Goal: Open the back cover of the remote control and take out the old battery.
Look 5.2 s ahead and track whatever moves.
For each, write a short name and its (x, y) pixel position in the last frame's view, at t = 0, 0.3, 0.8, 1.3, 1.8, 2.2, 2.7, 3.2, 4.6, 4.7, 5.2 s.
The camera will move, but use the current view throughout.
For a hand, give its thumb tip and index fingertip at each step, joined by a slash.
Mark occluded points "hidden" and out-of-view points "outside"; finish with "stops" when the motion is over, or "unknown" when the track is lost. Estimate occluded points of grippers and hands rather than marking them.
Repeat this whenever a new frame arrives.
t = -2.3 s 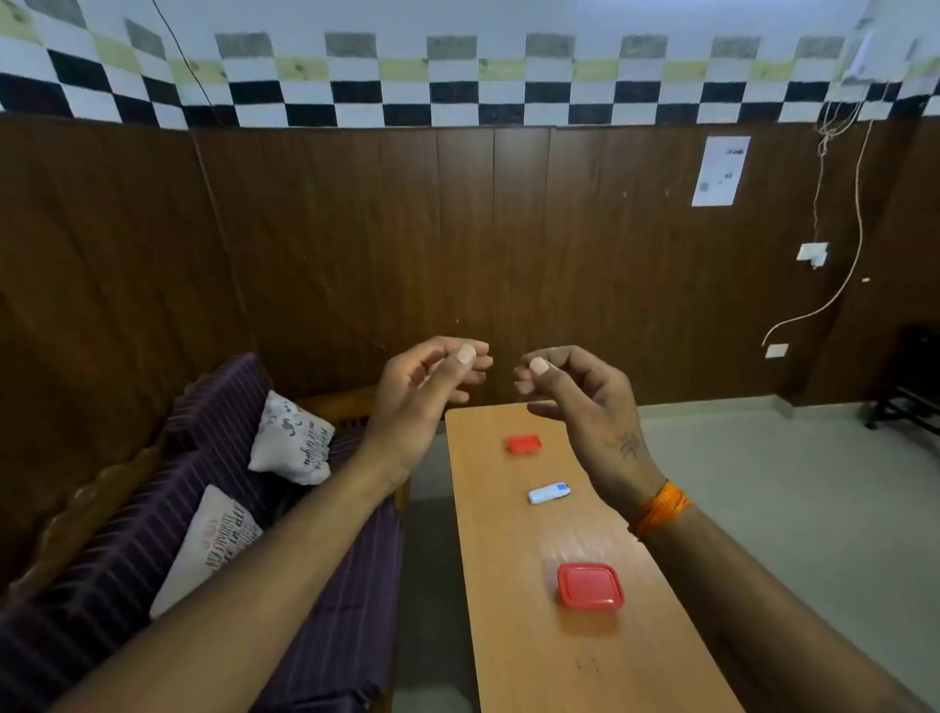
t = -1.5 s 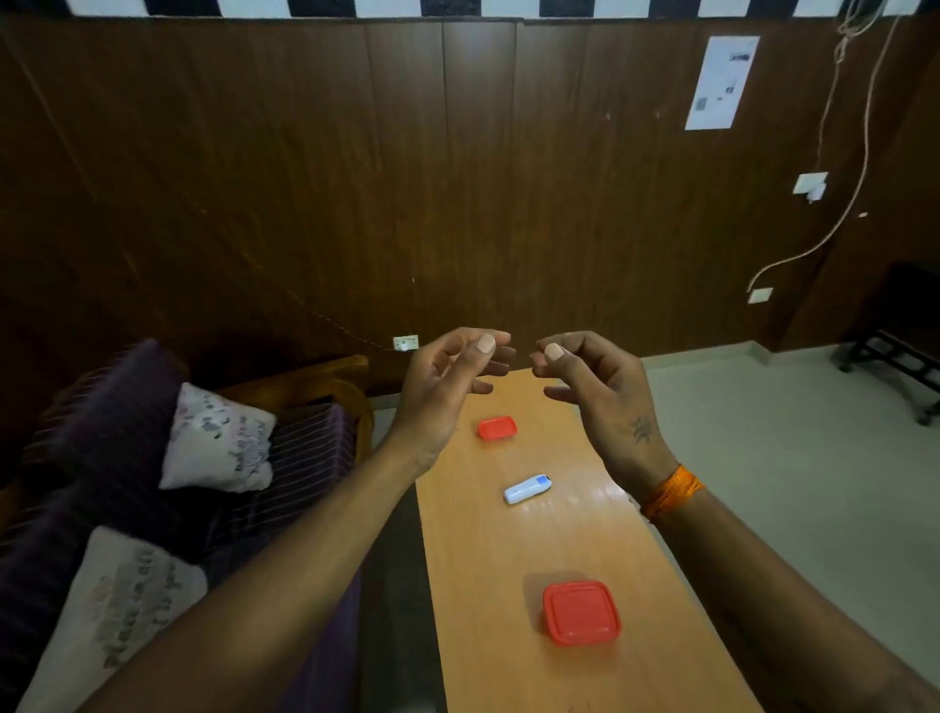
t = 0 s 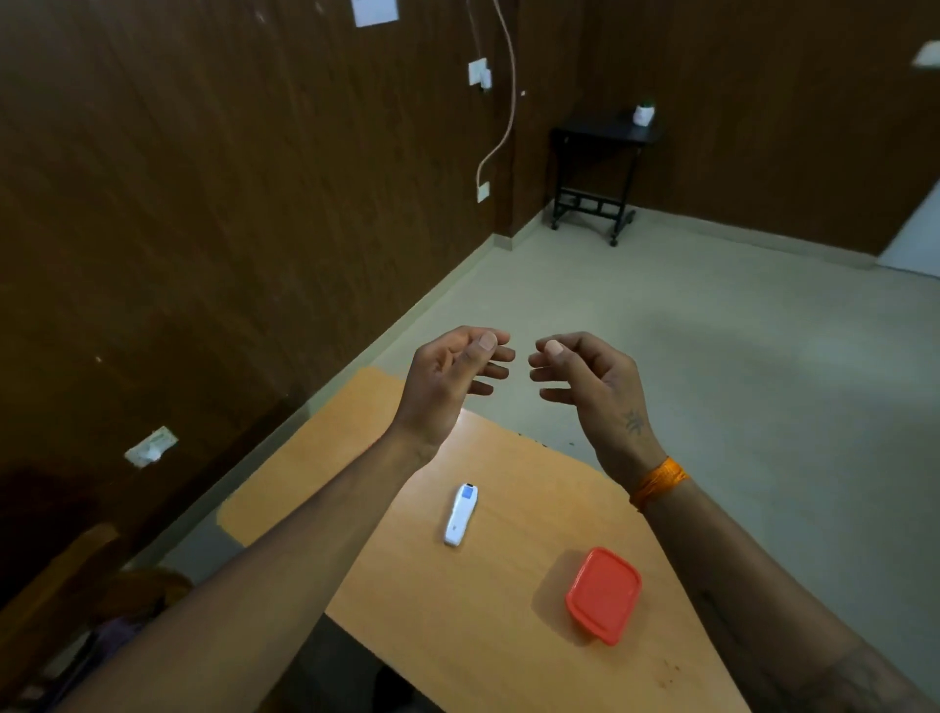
white remote control: (461, 515) (461, 515) (461, 515) (461, 515) (461, 515) (461, 515) (458, 515) (445, 534) (437, 566) (435, 566) (433, 560)
white battery cover: (455, 531) (455, 531) (455, 531) (455, 531) (455, 531) (455, 531) (452, 531) (436, 550) (427, 590) (425, 588) (425, 581)
left hand: (482, 335)/(502, 337) (432, 309)/(456, 319) (427, 358)/(446, 370) (414, 434)/(425, 446) (431, 496)/(438, 502) (428, 515)/(433, 520) (432, 527)/(441, 534) (430, 537)/(432, 540) (426, 570)/(430, 568) (425, 566)/(429, 568) (428, 558)/(425, 565)
right hand: (558, 343)/(541, 350) (496, 332)/(487, 336) (485, 388)/(481, 388) (458, 463)/(460, 460) (465, 519)/(471, 515) (465, 534)/(468, 532) (459, 526)/(459, 540) (434, 546)/(437, 551) (430, 573)/(430, 574) (429, 571)/(428, 573) (408, 579)/(433, 571)

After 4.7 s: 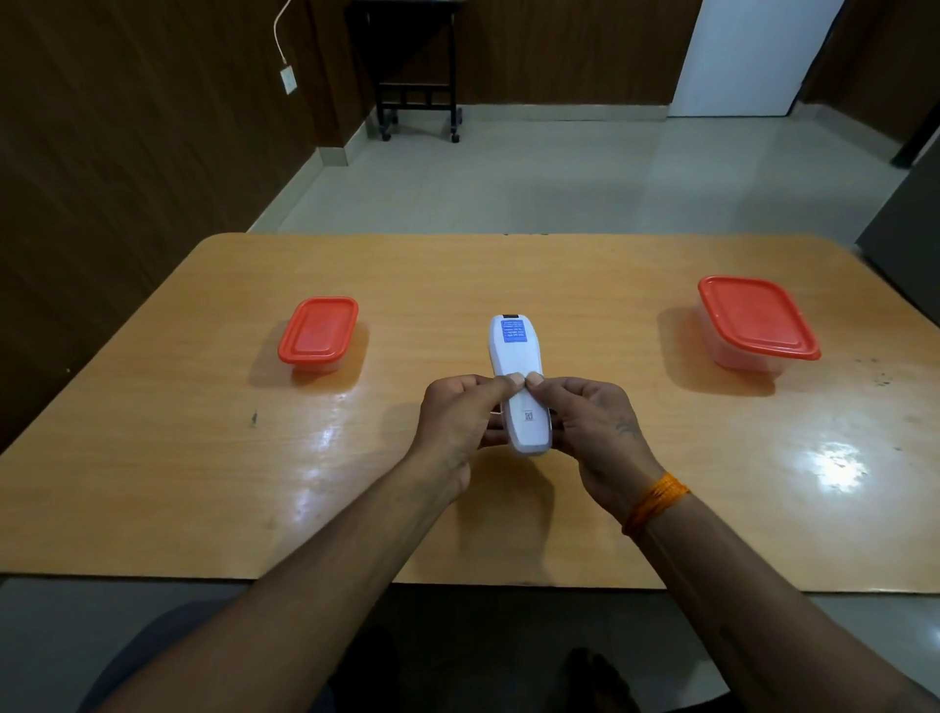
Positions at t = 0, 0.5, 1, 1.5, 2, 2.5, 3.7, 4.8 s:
white remote control: (520, 384) (508, 381) (502, 398) (491, 413) stops
white battery cover: (527, 422) (520, 409) (551, 393) (561, 404) (570, 404) (579, 404) stops
blue battery: hidden hidden (511, 422) (493, 432) (494, 433) (493, 418) (479, 401) (479, 401)
blue battery: hidden hidden (520, 421) (503, 431) (504, 432) (504, 434) (502, 436) (501, 427)
left hand: (514, 377)/(514, 388) (503, 376)/(500, 395) (497, 388)/(491, 400) (485, 398)/(466, 411) (489, 416)/(490, 404) (487, 420)/(488, 414) (474, 411)/(486, 392) (473, 409)/(486, 392)
right hand: (530, 376)/(522, 389) (492, 415)/(524, 391) (534, 391)/(566, 381) (542, 416)/(577, 407) (522, 414)/(514, 383) (515, 416)/(506, 394) (499, 417)/(505, 413) (504, 425)/(498, 418)

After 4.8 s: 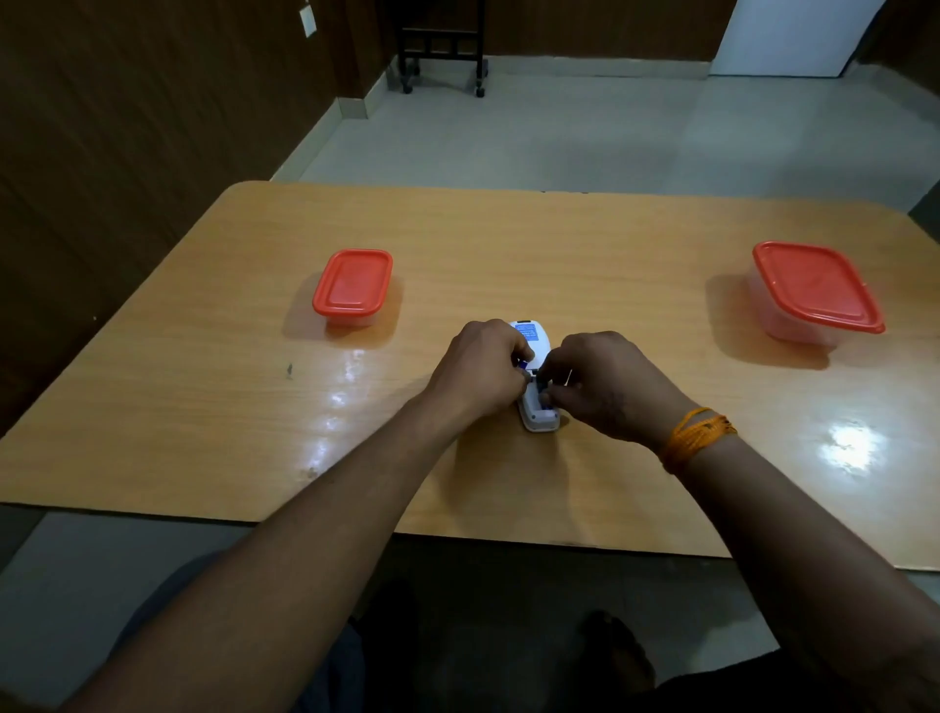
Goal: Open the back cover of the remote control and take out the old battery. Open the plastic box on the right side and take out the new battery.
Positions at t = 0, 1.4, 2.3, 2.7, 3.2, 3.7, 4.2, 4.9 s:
blue battery: (520, 362) (517, 361) (631, 424) (627, 423) hidden hidden hidden hidden
blue battery: (543, 388) (541, 385) (674, 431) (670, 431) (694, 440) stops
large clear plastic box: (803, 309) (803, 309) (803, 309) (803, 309) (803, 309) (803, 309) (805, 309) (719, 331)
large red lid: (817, 287) (817, 287) (817, 287) (817, 287) (817, 287) (817, 287) (822, 281) (743, 301)
left hand: (514, 369)/(527, 353) (516, 372)/(528, 353) (635, 425)/(636, 413) (637, 426)/(631, 410) (655, 398)/(641, 379) (815, 351)/(767, 299) (839, 339)/(789, 280) (779, 364)/(674, 275)
right hand: (547, 387)/(540, 379) (542, 395)/(543, 389) (675, 433)/(680, 427) (670, 435)/(677, 425) (711, 402)/(719, 406) (826, 338)/(859, 316) (859, 361)/(871, 311) (783, 332)/(794, 316)

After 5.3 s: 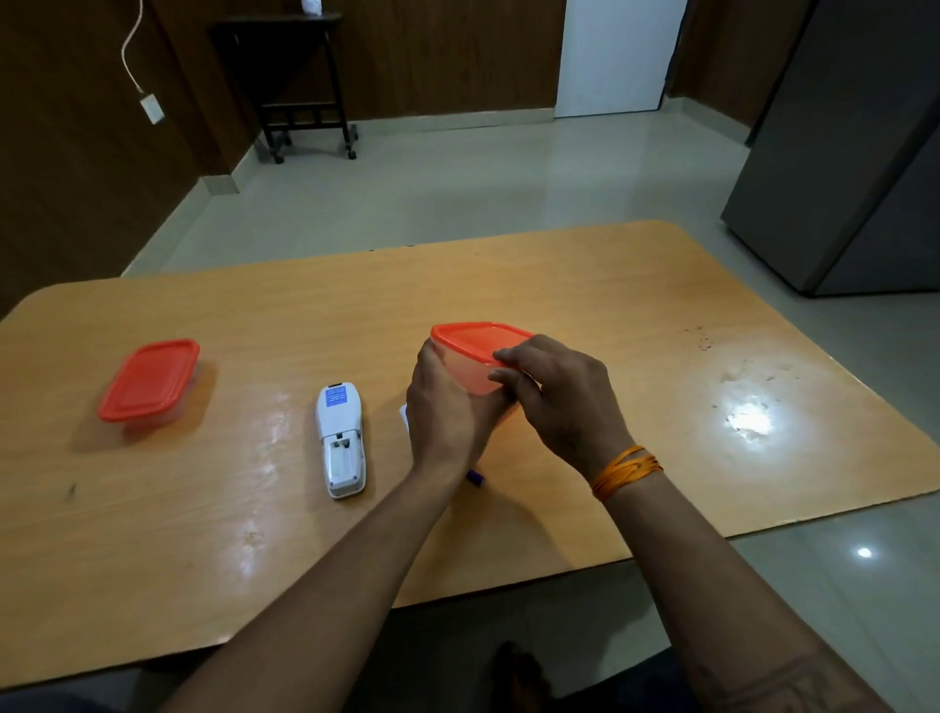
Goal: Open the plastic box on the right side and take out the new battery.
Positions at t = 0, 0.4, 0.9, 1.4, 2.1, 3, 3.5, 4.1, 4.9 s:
blue battery: hidden hidden hidden (427, 480) (427, 480) (433, 475) (459, 419) (479, 397) (505, 370)
blue battery: (474, 476) (474, 476) (474, 476) (474, 476) (474, 476) (461, 471) (497, 397) (538, 354) (545, 360)
large clear plastic box: (477, 369) (467, 373) (481, 369) (516, 355) stops
large red lid: (482, 341) (472, 340) (506, 305) (655, 335) (614, 420) (608, 427) (608, 427) (608, 427) (617, 424)
left hand: (518, 381)/(436, 335) (516, 388)/(434, 337) (515, 399)/(434, 335) (547, 391)/(472, 355) (540, 398)/(458, 348) (428, 479)/(408, 483) (446, 426)/(444, 435) (492, 363)/(497, 360) (593, 433)/(552, 398)
right hand: (500, 365)/(502, 353) (496, 359)/(502, 341) (539, 323)/(542, 325) (699, 330)/(676, 347) (657, 384)/(677, 390) (465, 477)/(475, 467) (508, 405)/(516, 415) (546, 352)/(560, 350) (642, 411)/(661, 424)

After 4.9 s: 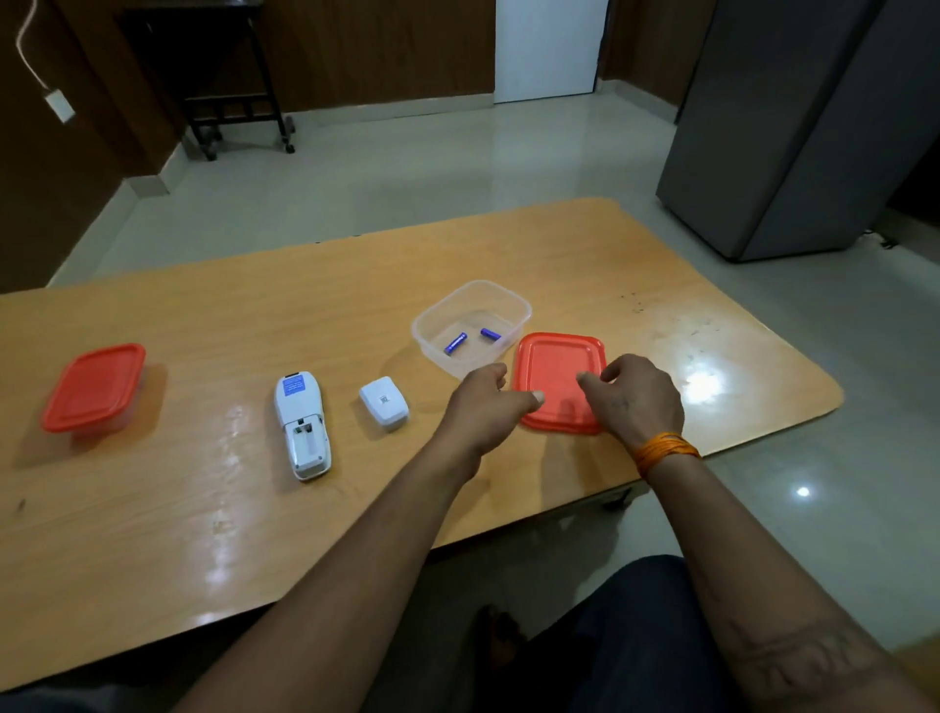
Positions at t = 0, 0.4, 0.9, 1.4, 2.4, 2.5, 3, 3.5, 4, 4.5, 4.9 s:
large clear plastic box: (472, 328) (472, 328) (472, 328) (472, 328) (469, 336) (469, 335) (475, 327) (466, 326) (459, 348) (454, 360) (456, 378)
large red lid: (560, 382) (570, 374) (582, 356) (502, 317) (470, 315) (469, 314) (476, 311) (466, 311) (459, 338) (453, 353) (456, 371)
left hand: (540, 392)/(503, 366) (566, 400)/(547, 382) (542, 371)/(541, 381) (452, 308)/(445, 311) (436, 307)/(432, 307) (437, 307)/(428, 312) (430, 309)/(427, 323) (428, 296)/(445, 339) (421, 277)/(437, 332) (403, 289)/(426, 352) (431, 276)/(442, 342)
right hand: (584, 370)/(603, 382) (583, 369)/(605, 403) (609, 370)/(617, 364) (564, 321)/(564, 305) (494, 321)/(513, 337) (493, 320)/(511, 338) (498, 308)/(508, 334) (475, 307)/(483, 333) (510, 290)/(485, 350) (495, 288)/(477, 346) (482, 288)/(481, 347)

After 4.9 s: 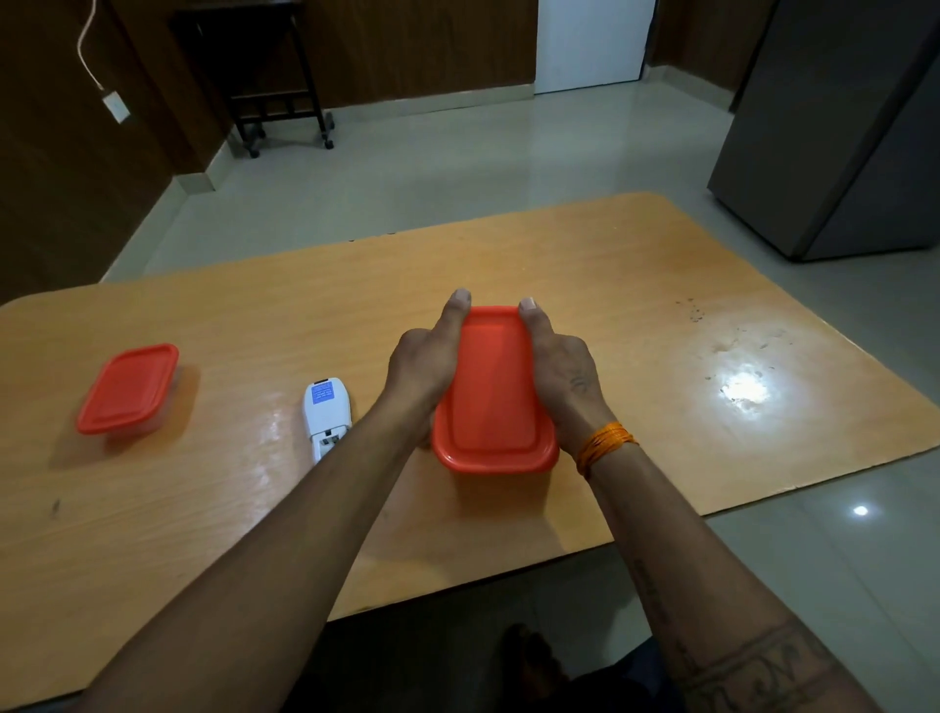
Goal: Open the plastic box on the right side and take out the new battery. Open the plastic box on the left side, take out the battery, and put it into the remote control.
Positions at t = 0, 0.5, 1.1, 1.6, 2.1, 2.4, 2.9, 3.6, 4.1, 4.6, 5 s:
large clear plastic box: (493, 394) (509, 385) (557, 328) (638, 258) (648, 213) (646, 210) (640, 206) (640, 206) (640, 206) hidden hidden
large red lid: (493, 388) (509, 376) (556, 310) (638, 242) (647, 198) (646, 196) (642, 189) (642, 189) (642, 189) hidden hidden
small box with red lid: (129, 391) (129, 391) (129, 391) (129, 391) (129, 391) (129, 391) (129, 391) (129, 391) (129, 391) (132, 396) (131, 416)
left hand: (469, 283)/(478, 353) (479, 344)/(464, 368) (524, 317)/(521, 326) (635, 255)/(624, 249) (648, 206)/(630, 202) (646, 203)/(616, 202) (597, 236)/(599, 232) (220, 372)/(241, 363) (75, 440)/(46, 420) (85, 428)/(75, 416) (48, 412)/(85, 419)
right hand: (524, 296)/(521, 360) (558, 295)/(555, 360) (607, 321)/(603, 327) (683, 242)/(685, 242) (679, 198)/(680, 213) (690, 196)/(692, 210) (649, 249)/(640, 248) (331, 366)/(312, 369) (169, 429)/(153, 401) (153, 433)/(154, 413) (152, 422)/(153, 413)

